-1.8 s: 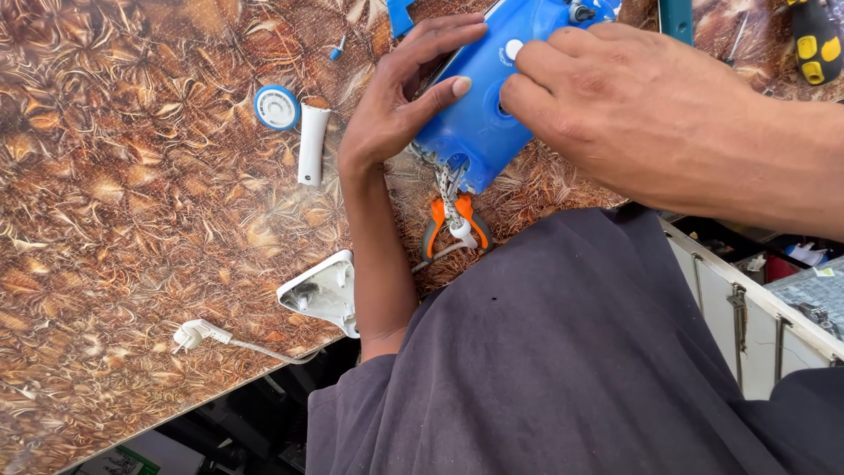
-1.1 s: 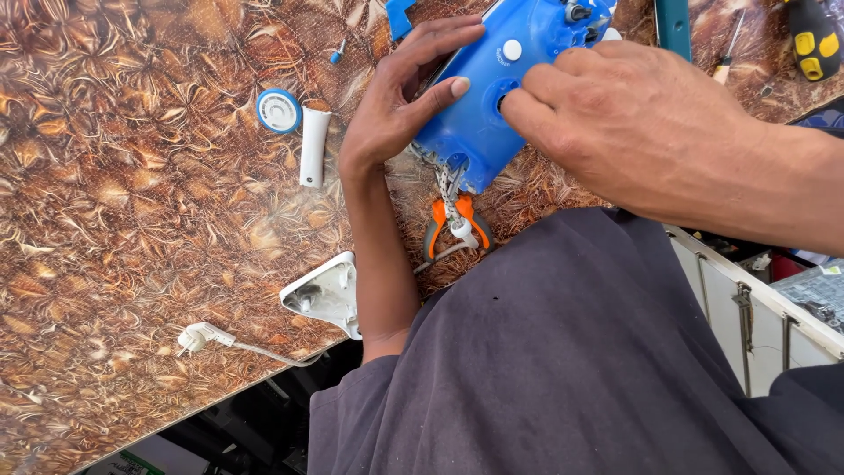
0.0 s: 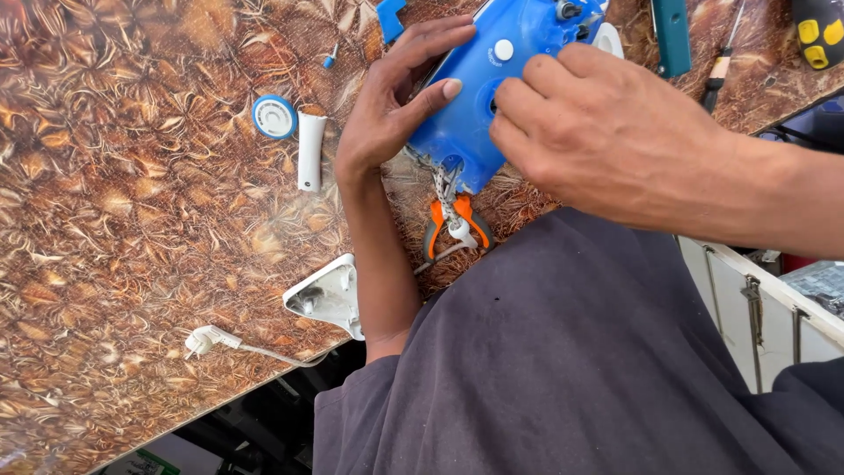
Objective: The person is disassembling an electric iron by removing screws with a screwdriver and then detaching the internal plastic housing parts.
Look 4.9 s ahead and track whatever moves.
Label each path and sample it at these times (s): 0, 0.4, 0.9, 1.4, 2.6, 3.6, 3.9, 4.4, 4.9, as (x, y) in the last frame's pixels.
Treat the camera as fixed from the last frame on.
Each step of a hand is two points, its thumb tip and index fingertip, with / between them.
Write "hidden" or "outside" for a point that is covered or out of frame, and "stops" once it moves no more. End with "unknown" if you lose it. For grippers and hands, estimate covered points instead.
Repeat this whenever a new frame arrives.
blue electric iron body: (501, 82) (497, 83) (500, 80) (501, 80) (540, 85) (567, 92) (560, 84) (557, 83) (536, 65)
small yellow and black screwdriver: (505, 105) (502, 106) hidden hidden (684, 139) (781, 66) (781, 63) (782, 59) (776, 63)
left hand: (457, 83)/(472, 33) (455, 82)/(470, 32) (457, 81)/(473, 31) (458, 84)/(474, 33) (481, 100)/(492, 49) (443, 175)/(434, 158) (434, 169)/(423, 152) (448, 159)/(431, 143) (405, 151)/(406, 148)
right hand: (532, 118)/(545, 137) (529, 126)/(551, 130) (550, 118)/(538, 125) (527, 119)/(540, 125) (699, 139)/(689, 126) (786, 92)/(800, 50) (794, 88)/(799, 45) (796, 86)/(796, 41) (787, 90)/(788, 45)

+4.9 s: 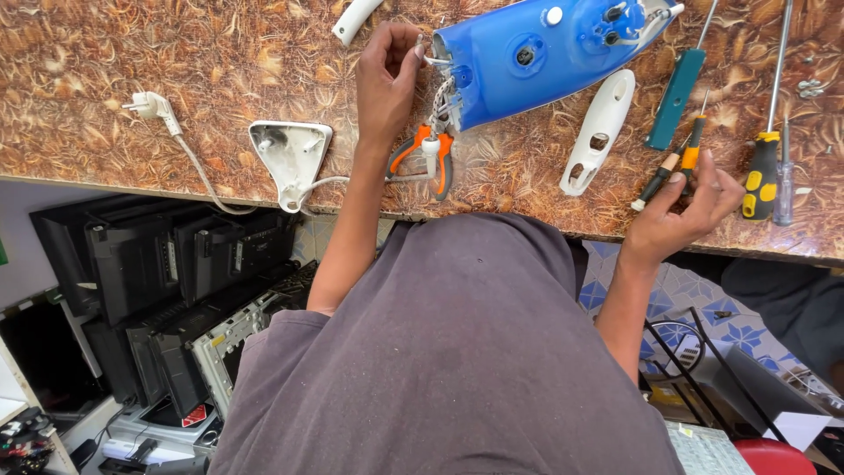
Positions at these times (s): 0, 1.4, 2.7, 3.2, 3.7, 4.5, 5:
left hand: (419, 48)/(421, 44) (517, 123)/(531, 6) (518, 121)/(527, 14) stops

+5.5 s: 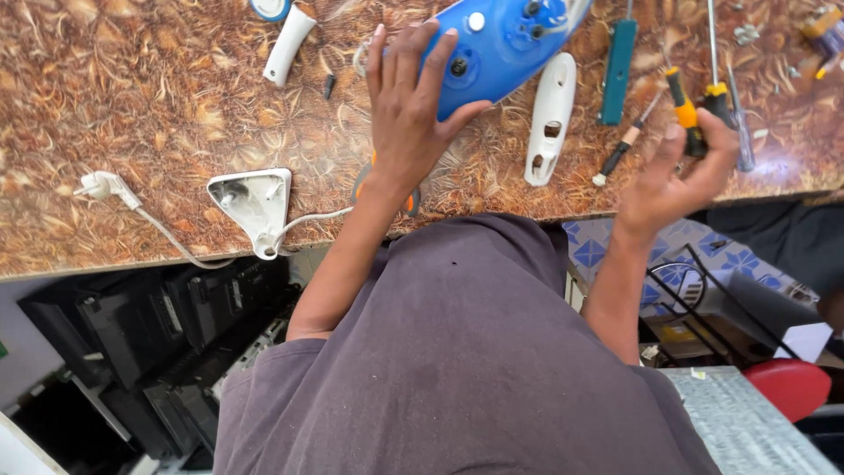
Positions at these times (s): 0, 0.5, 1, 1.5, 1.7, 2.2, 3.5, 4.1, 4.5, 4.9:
blue electric iron body: (483, 50) (474, 43) (472, 40) stops
small yellow and black screwdriver: (684, 112) (505, 56) (464, 48) (459, 46) (445, 51) hidden hidden hidden hidden hidden
left hand: (496, 99)/(453, 34) (491, 97)/(444, 32) (489, 95)/(442, 29) stops
right hand: (682, 124)/(694, 115) (524, 64)/(517, 55) (479, 48)/(474, 44) (473, 42)/(477, 44) (460, 74)/(470, 56) (475, 72)/(473, 68) (480, 61)/(472, 59) (476, 68)/(474, 59) (489, 63)/(485, 63) (478, 70)/(480, 63)

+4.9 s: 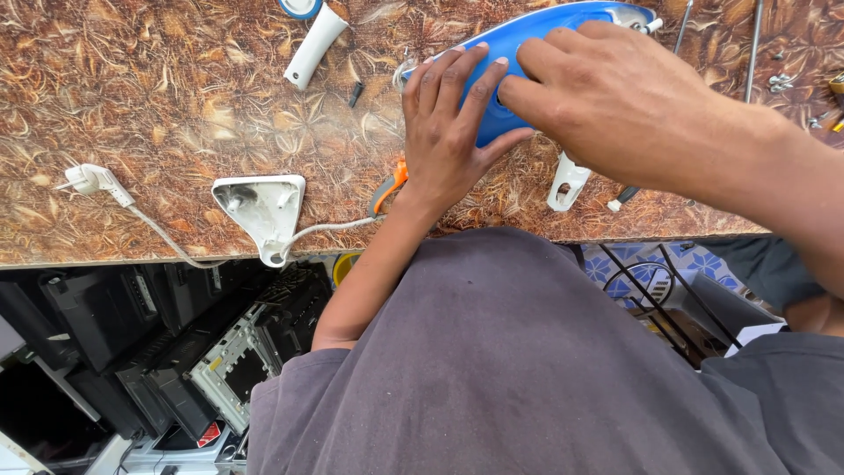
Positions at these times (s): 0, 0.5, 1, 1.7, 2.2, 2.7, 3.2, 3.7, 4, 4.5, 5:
small yellow and black screwdriver: hidden hidden hidden (513, 95) (517, 95) (520, 95) (524, 95) (533, 89) (531, 87) (529, 91) (513, 93)
right hand: (541, 110)/(546, 105) (540, 122)/(538, 119) (552, 113)/(538, 125) (502, 111)/(569, 103) (575, 113)/(559, 107) (561, 121)/(542, 116) (540, 109)/(556, 103) (532, 98)/(561, 90) (531, 91)/(552, 81) (530, 94)/(556, 87) (518, 108)/(559, 111)

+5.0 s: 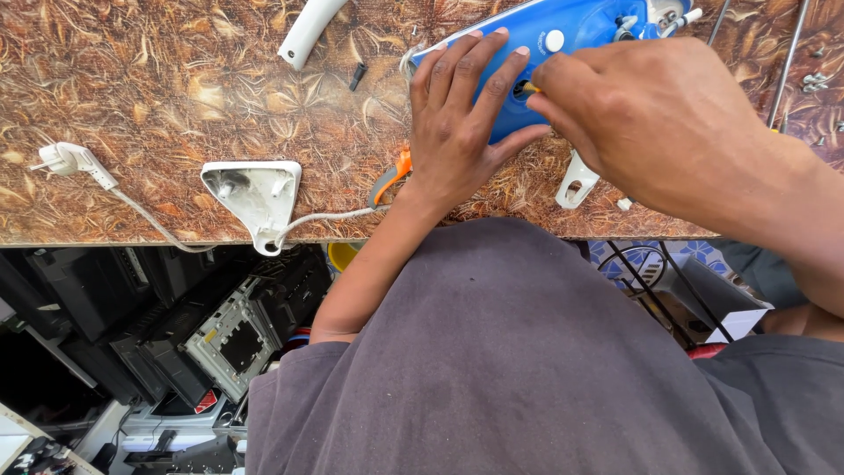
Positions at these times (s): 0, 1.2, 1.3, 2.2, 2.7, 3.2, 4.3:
right hand: (538, 106)/(583, 111) (579, 112)/(560, 96) (582, 98)/(578, 102) (580, 100)/(576, 107) (554, 119)/(558, 127) (528, 124)/(578, 124) (572, 119)/(552, 123)

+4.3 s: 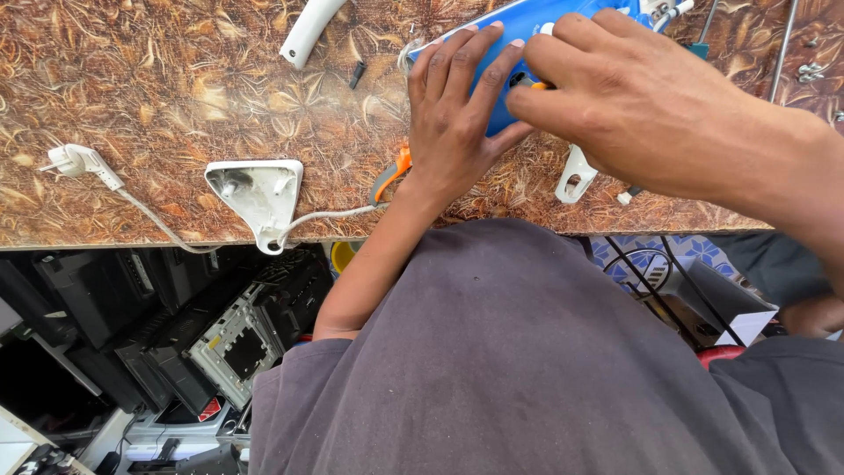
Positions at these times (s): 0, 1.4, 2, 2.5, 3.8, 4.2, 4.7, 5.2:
small yellow and black screwdriver: (538, 86) hidden hidden hidden (531, 89) (528, 88) (524, 87) (521, 86)
right hand: (570, 107)/(550, 112) (569, 109)/(550, 118) (555, 115)/(563, 119) (564, 118)/(552, 118) (578, 108)/(541, 116) (550, 112)/(549, 108) (557, 105)/(540, 109) (565, 93)/(567, 100)

